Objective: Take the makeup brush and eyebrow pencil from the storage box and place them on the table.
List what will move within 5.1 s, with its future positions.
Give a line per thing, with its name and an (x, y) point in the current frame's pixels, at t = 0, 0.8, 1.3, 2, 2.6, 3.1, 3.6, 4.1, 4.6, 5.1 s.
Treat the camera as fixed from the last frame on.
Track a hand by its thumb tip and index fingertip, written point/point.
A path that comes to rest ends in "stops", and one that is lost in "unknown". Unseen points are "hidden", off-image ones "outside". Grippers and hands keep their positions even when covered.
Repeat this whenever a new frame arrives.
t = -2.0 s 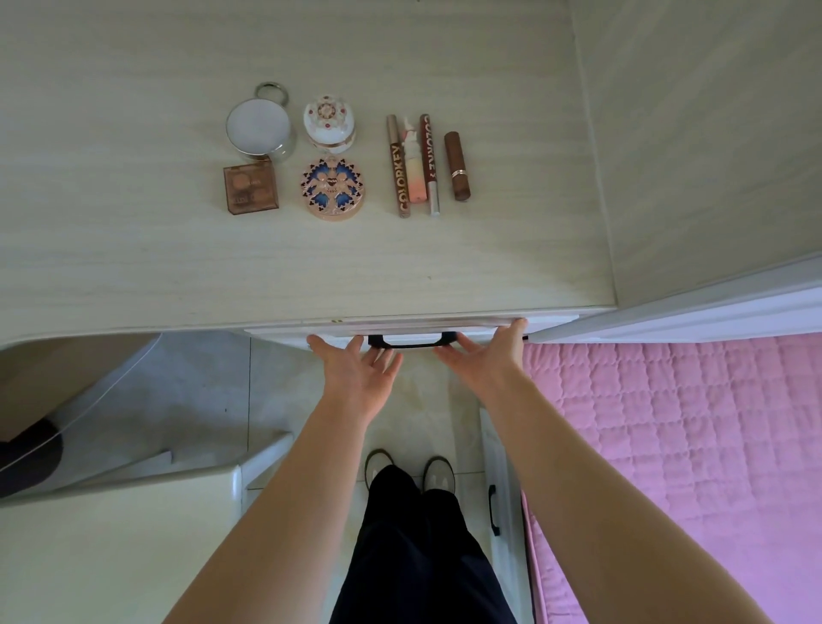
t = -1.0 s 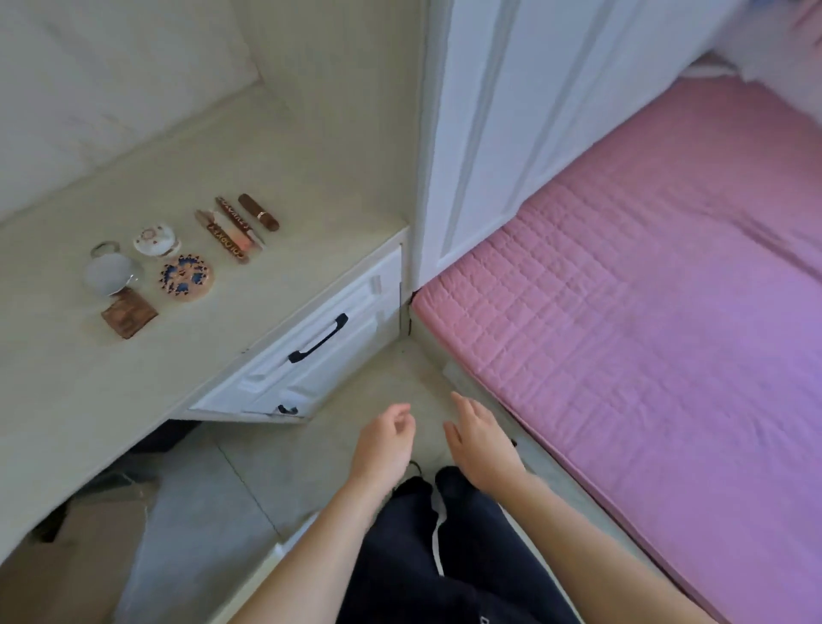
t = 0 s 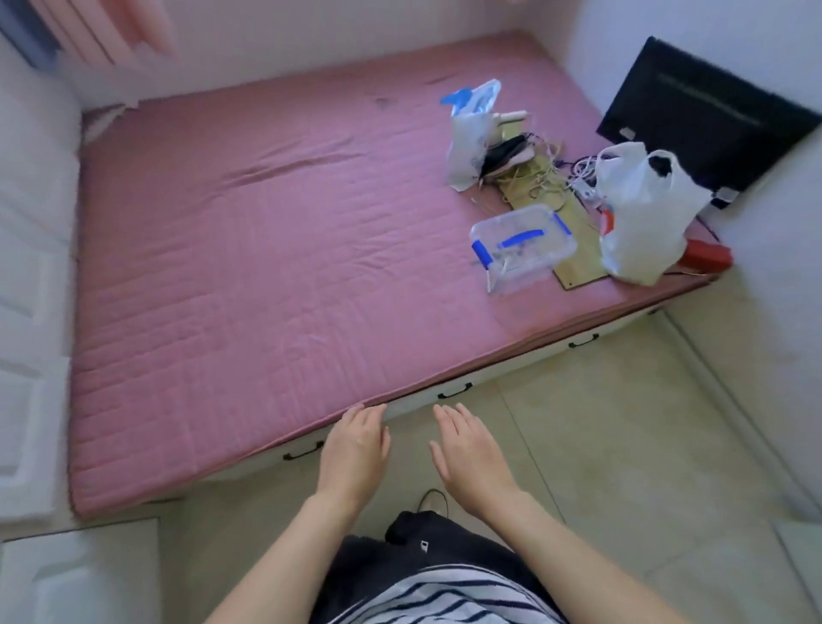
left hand: (382, 443)/(381, 418) (576, 317)/(585, 301) (614, 225)/(618, 212) (615, 212)/(609, 197) (527, 236)/(516, 229) (478, 244)/(473, 244) (476, 248)/(471, 250) (464, 260)/(468, 262) (516, 240)/(506, 234) (519, 233)/(512, 229)
right hand: (432, 441)/(439, 409) (646, 339)/(667, 326) (686, 236)/(701, 225) (676, 199)/(667, 183) (581, 205)/(572, 196) (549, 221)/(550, 209) (550, 221)/(547, 214) (558, 221)/(552, 224) (530, 239)/(520, 227) (529, 243)/(521, 228)

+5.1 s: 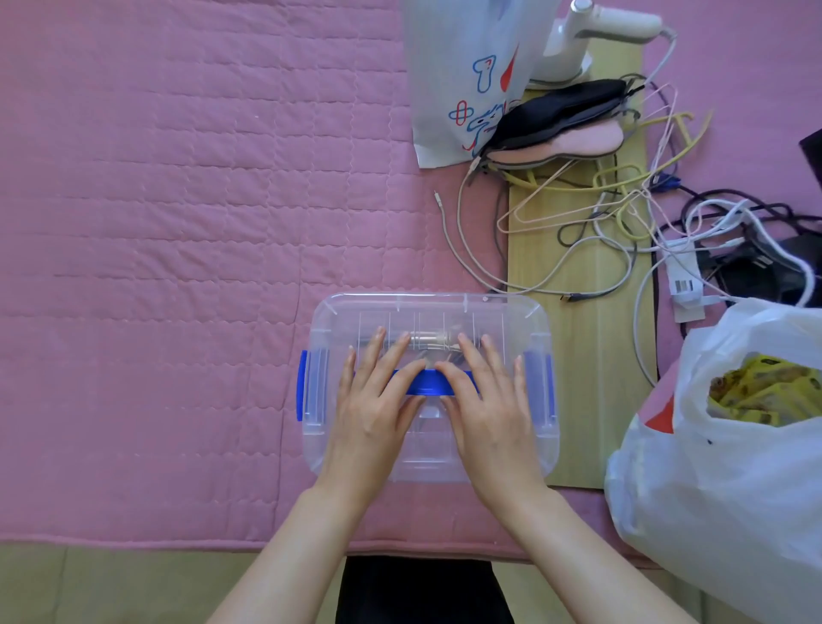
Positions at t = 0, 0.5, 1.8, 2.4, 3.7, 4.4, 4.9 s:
clear box lid with blue handle: (430, 382) (443, 238) (426, 241) stops
white eyebrow pencil with dark cap: hidden (369, 389) (369, 389) (369, 389) (369, 389) (382, 365) (384, 361)
left hand: (420, 388)/(421, 359) (431, 246)/(427, 221) (408, 239)/(412, 225) (406, 262)/(412, 243) (442, 382)/(443, 378) (405, 397)/(391, 392) (372, 384)/(368, 361)
right hand: (450, 402)/(447, 364) (461, 247)/(459, 224) (451, 245)/(439, 222) (466, 285)/(457, 248) (468, 400)/(465, 373) (463, 399)/(453, 387) (478, 363)/(468, 361)

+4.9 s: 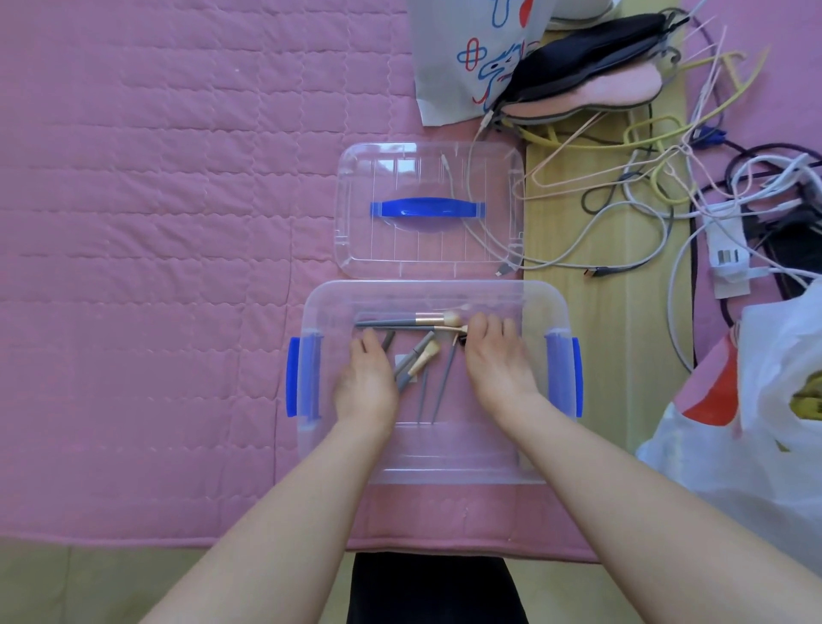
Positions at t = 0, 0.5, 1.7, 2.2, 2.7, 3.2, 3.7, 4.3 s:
white eyebrow pencil with dark cap: (387, 344) (385, 350) (387, 357) (371, 381) outside hidden hidden hidden
slim gray eyebrow pencil: (412, 358) (412, 358) (409, 380) (452, 361) hidden hidden hidden hidden
black lipstick tube: (464, 340) (460, 353) hidden (494, 365) outside hidden hidden hidden
left hand: (373, 369)/(368, 343) (381, 374)/(371, 366) (377, 374)/(379, 377) (379, 404)/(384, 426) unknown
right hand: (492, 346)/(481, 343) (482, 357)/(476, 365) (446, 375)/(449, 377) (478, 377)/(481, 378) outside unknown

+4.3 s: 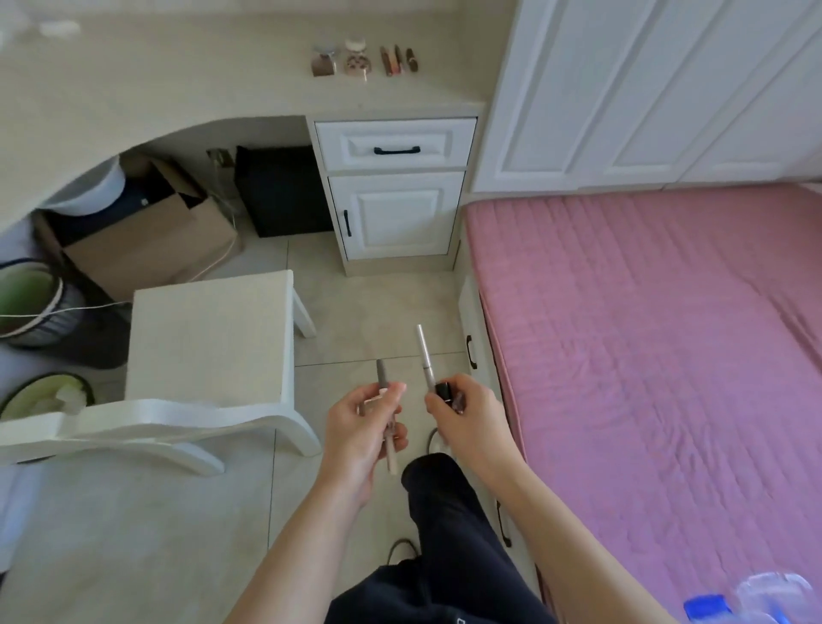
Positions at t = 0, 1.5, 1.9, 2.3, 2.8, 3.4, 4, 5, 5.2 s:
white eyebrow pencil with dark cap: (387, 414) (373, 71) (397, 65) (417, 57) (426, 60) (425, 52) (421, 53) (408, 59) (412, 63)
slim gray eyebrow pencil: (429, 373) outside outside outside outside outside outside outside outside
black lipstick tube: (444, 391) (423, 72) (438, 53) (453, 49) (458, 65) (450, 70) (449, 69) (424, 60) (419, 62)
clear square case of pink eyeshadow: (370, 408) (390, 68) (409, 60) (430, 52) (436, 69) (436, 65) (433, 70) stops
clear square case of orange eyeshadow: (456, 401) (428, 79) (441, 60) hidden hidden hidden hidden hidden hidden
left hand: (404, 382)/(398, 388) (387, 48)/(388, 59) (402, 47)/(409, 52) (423, 41)/(430, 42) (430, 59)/(435, 63) (424, 51)/(427, 55) (418, 52)/(421, 56) (413, 48)/(408, 53) (415, 56)/(413, 52)
right hand: (427, 393)/(431, 399) (414, 62)/(417, 67) (430, 43)/(436, 47) (445, 39)/(449, 44) (449, 59)/(454, 60) (444, 63)/(448, 67) (447, 61)/(453, 63) (423, 51)/(426, 52) (425, 49)/(429, 50)

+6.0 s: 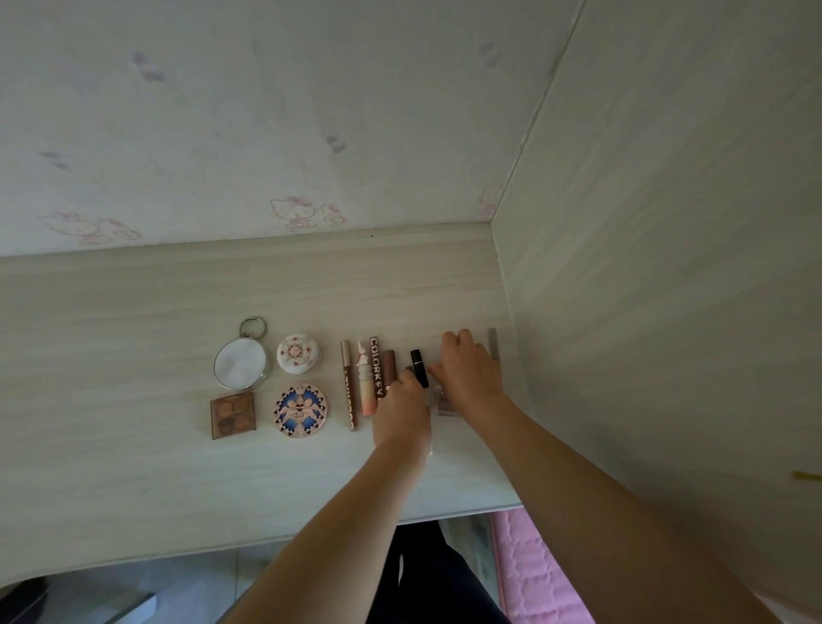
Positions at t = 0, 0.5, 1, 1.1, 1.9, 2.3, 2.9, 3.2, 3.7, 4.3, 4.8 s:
white eyebrow pencil with dark cap: (425, 418) (408, 378) (413, 410) (413, 410) (413, 410) (413, 410) hidden hidden hidden hidden hidden
slim gray eyebrow pencil: (495, 350) (522, 366) (469, 365) (475, 368) (475, 368) (475, 368) hidden hidden hidden hidden hidden
left hand: (414, 409)/(410, 387) (410, 399)/(413, 385) (413, 391)/(415, 383) (414, 396)/(416, 382) (437, 577)/(475, 543) outside outside outside outside unknown
right hand: (433, 361)/(449, 346) (486, 377)/(487, 352) (479, 397)/(484, 375) (481, 408)/(486, 387) outside/(516, 607) outside outside outside unknown

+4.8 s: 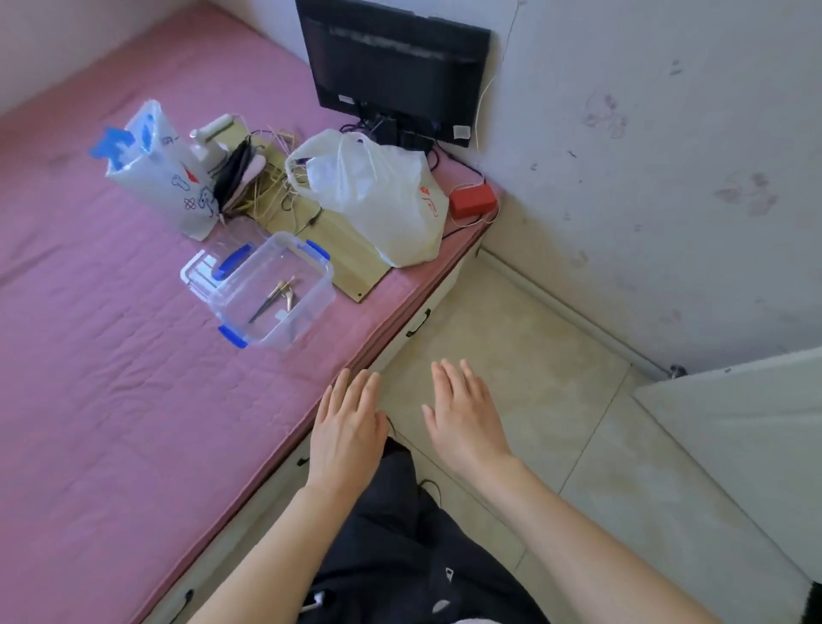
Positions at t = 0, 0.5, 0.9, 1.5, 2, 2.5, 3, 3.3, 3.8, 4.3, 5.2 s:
gray makeup brush with cream bristles: (289, 302) (289, 302) (289, 302) (289, 302) (289, 302) (287, 315) (292, 293) (298, 283) (304, 280) (299, 275) (298, 269)
left hand: (375, 419)/(369, 382) (300, 333)/(290, 308) (262, 291)/(252, 277) (258, 293)/(250, 287) (261, 310)/(258, 295) (263, 310)/(263, 307) (273, 311)/(272, 306) (273, 299)/(273, 300) (272, 309)/(273, 309) (287, 310)/(284, 314) (291, 298)/(289, 302)
right hand: (425, 401)/(440, 358) (347, 296)/(350, 262) (300, 260)/(296, 233) (288, 269)/(282, 257) (295, 296)/(285, 302) (294, 298)/(302, 306) (299, 283)/(306, 290) (305, 281)/(299, 284) (315, 293)/(309, 287) (307, 282)/(301, 274) (299, 288)/(296, 278)

